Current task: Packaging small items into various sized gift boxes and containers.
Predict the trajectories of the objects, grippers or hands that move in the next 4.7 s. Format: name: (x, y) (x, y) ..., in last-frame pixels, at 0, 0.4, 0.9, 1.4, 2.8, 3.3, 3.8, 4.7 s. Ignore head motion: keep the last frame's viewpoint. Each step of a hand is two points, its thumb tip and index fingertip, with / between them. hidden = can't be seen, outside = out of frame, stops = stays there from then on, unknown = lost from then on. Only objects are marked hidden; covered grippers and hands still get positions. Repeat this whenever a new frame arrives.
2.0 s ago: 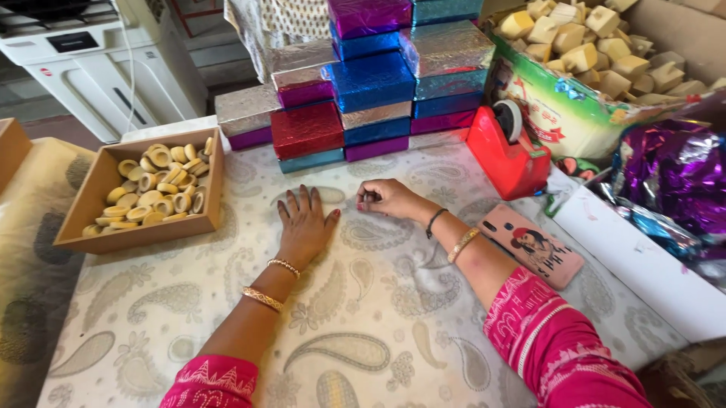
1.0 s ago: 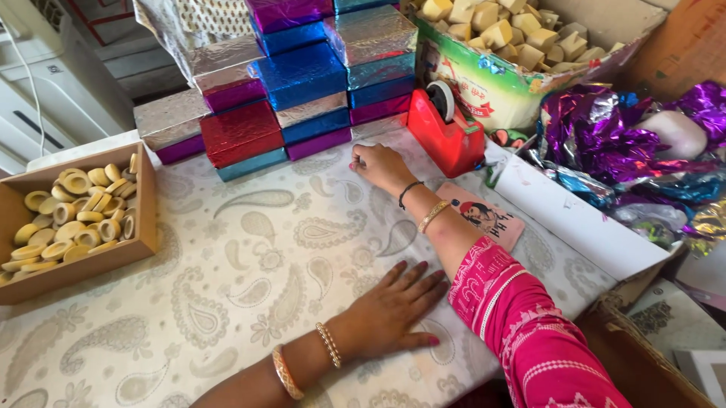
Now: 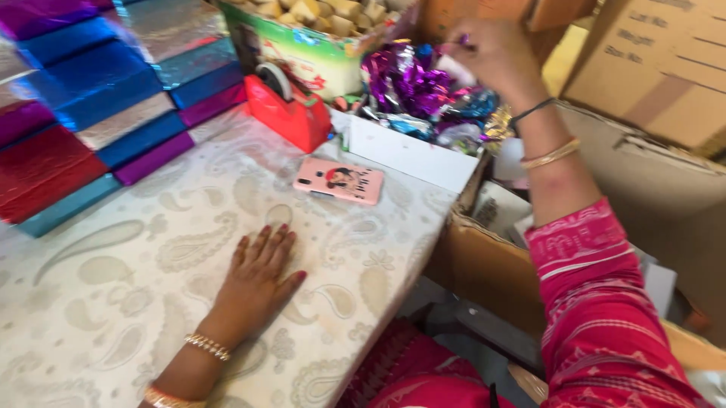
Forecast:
printed cream and red box lid: hidden hidden hidden hidden (162, 197) (169, 183) (184, 178) (221, 178)
white box base: hidden hidden hidden hidden (192, 224) (179, 218) (178, 209) (169, 183)
left hand: (303, 275)/(290, 232) (302, 270)/(293, 227) (305, 260)/(297, 218) (304, 257)/(296, 215) (139, 220)/(111, 204) (163, 213)/(140, 191) (167, 206)/(146, 199) (166, 217)/(134, 209)
right hand: (443, 48)/(453, 43) (574, 163)/(587, 157) (574, 246)/(600, 230) (580, 226)/(600, 201) (225, 191)/(199, 187) (186, 209)/(183, 166) (200, 178)/(195, 155) (236, 157)/(219, 156)

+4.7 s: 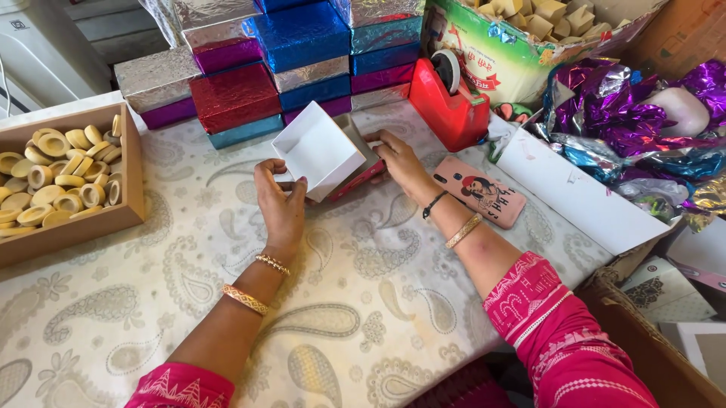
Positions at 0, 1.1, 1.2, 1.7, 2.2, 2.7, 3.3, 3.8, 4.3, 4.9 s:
printed cream and red box lid: (358, 159) (342, 199) (342, 201) (347, 196) stops
white box base: (318, 151) (324, 162) (325, 162) (334, 160) stops
left hand: (305, 180)/(284, 164) (308, 184)/(302, 170) (314, 189)/(296, 166) (325, 190)/(299, 159) stops
right hand: (379, 144)/(363, 138) (365, 156)/(367, 159) (360, 147)/(364, 149) (364, 157)/(366, 141) (355, 158)/(361, 134) (351, 153)/(359, 133) (348, 157)/(358, 133) (355, 145)/(362, 124) (435, 102)/(442, 116) (428, 113)/(437, 126)

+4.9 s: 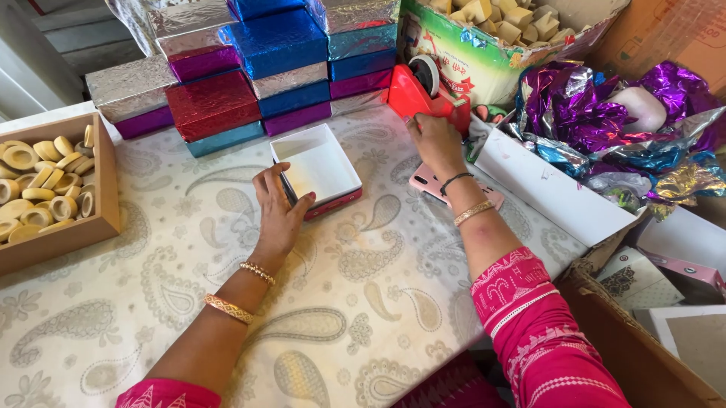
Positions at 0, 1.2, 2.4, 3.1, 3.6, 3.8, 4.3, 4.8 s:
white box base: (316, 167) (317, 165) (317, 166) (317, 168) (315, 167) (317, 167) (317, 175) (313, 181)
wooden block with peg: hidden hidden hidden hidden outside outside (294, 138) (293, 155)
wooden block with peg: hidden hidden hidden hidden (509, 24) outside hidden hidden
left hand: (313, 199)/(288, 165) (308, 193)/(287, 164) (296, 185)/(279, 165) (295, 184)/(280, 164) (296, 185)/(277, 164) (301, 186)/(279, 163) (306, 197)/(278, 165) (307, 201)/(283, 168)
right hand: (408, 119)/(418, 132) (388, 132)/(393, 130) (502, 38)/(512, 14) (494, 40)/(493, 19) (488, 15)/outside outside (299, 158)/(288, 121) (302, 172)/(288, 130)

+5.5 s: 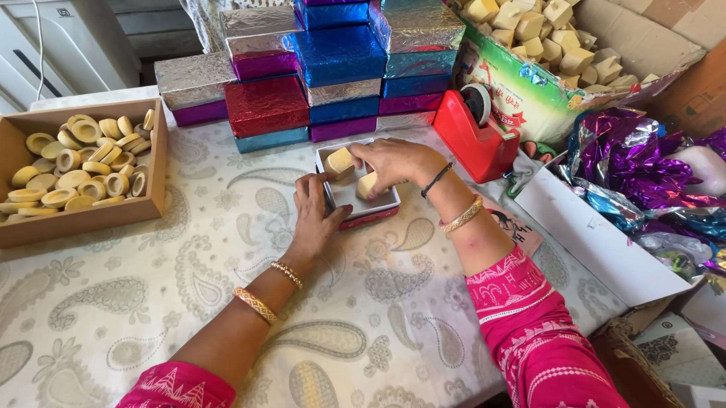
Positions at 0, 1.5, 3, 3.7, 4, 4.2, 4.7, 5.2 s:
wooden block with peg: (339, 161) (343, 157) (350, 173) stops
wooden block with peg: (370, 185) (373, 207) stops
left hand: (349, 209)/(330, 177) (349, 210)/(332, 178) (327, 184)/(309, 160) (90, 177)/(85, 168) (90, 183)/(77, 163) (103, 190)/(100, 168) (110, 189)/(103, 170) (83, 179)/(85, 159)
right hand: (370, 197)/(359, 159) (341, 173)/(343, 146) (364, 148)/(363, 147) (373, 129)/(368, 150) (372, 133)/(368, 152) stops

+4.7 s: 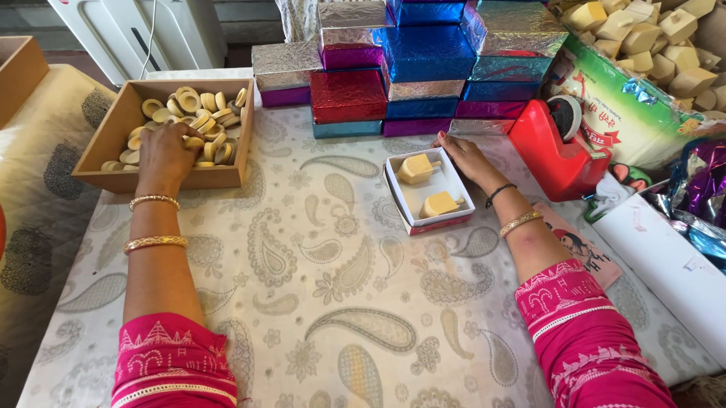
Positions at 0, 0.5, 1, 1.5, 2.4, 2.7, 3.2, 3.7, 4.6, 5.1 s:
round wooden disc: hidden hidden hidden hidden (420, 134) (406, 138) (401, 141) (396, 141) (423, 189) (428, 189)
round wooden disc: hidden hidden hidden hidden (399, 157) (382, 133) (385, 141) (382, 140) (423, 194) (427, 195)
left hand: (197, 152)/(194, 135) (178, 140)/(182, 122) (185, 142)/(188, 127) (196, 142)/(185, 133) (383, 127)/(391, 135) (346, 108)/(360, 116) (357, 116)/(360, 130) (346, 122)/(359, 122) (371, 160)/(374, 160) (374, 165)/(374, 165)
right hand: (441, 133)/(433, 151) (439, 135)/(432, 151) (440, 136)/(433, 153) (443, 132)/(434, 150) (390, 135)/(386, 117) (385, 143)/(382, 127) (382, 145)/(371, 127) (364, 159)/(362, 127) (412, 205)/(406, 181) (414, 204)/(406, 185)

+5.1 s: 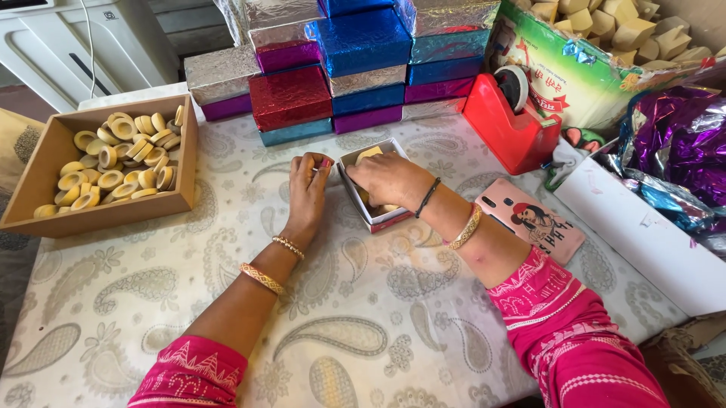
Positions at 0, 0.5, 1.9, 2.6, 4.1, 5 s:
printed cream and red box lid: (391, 221) (391, 221) (310, 222) (308, 224) (354, 172) (356, 182)
white box base: (382, 185) (386, 183) (391, 171) (380, 183) (369, 210) (367, 216)
left hand: (326, 164)/(327, 164) (338, 174)/(339, 167) (292, 180)/(308, 171) (316, 185)/(319, 165) (359, 207)/(361, 181) (342, 221)/(354, 193)
right hand: (374, 198)/(363, 179) (392, 146)/(396, 133) (407, 127)/(402, 126) (373, 171)/(375, 146) (362, 126)/(361, 139) (365, 148)/(354, 142)

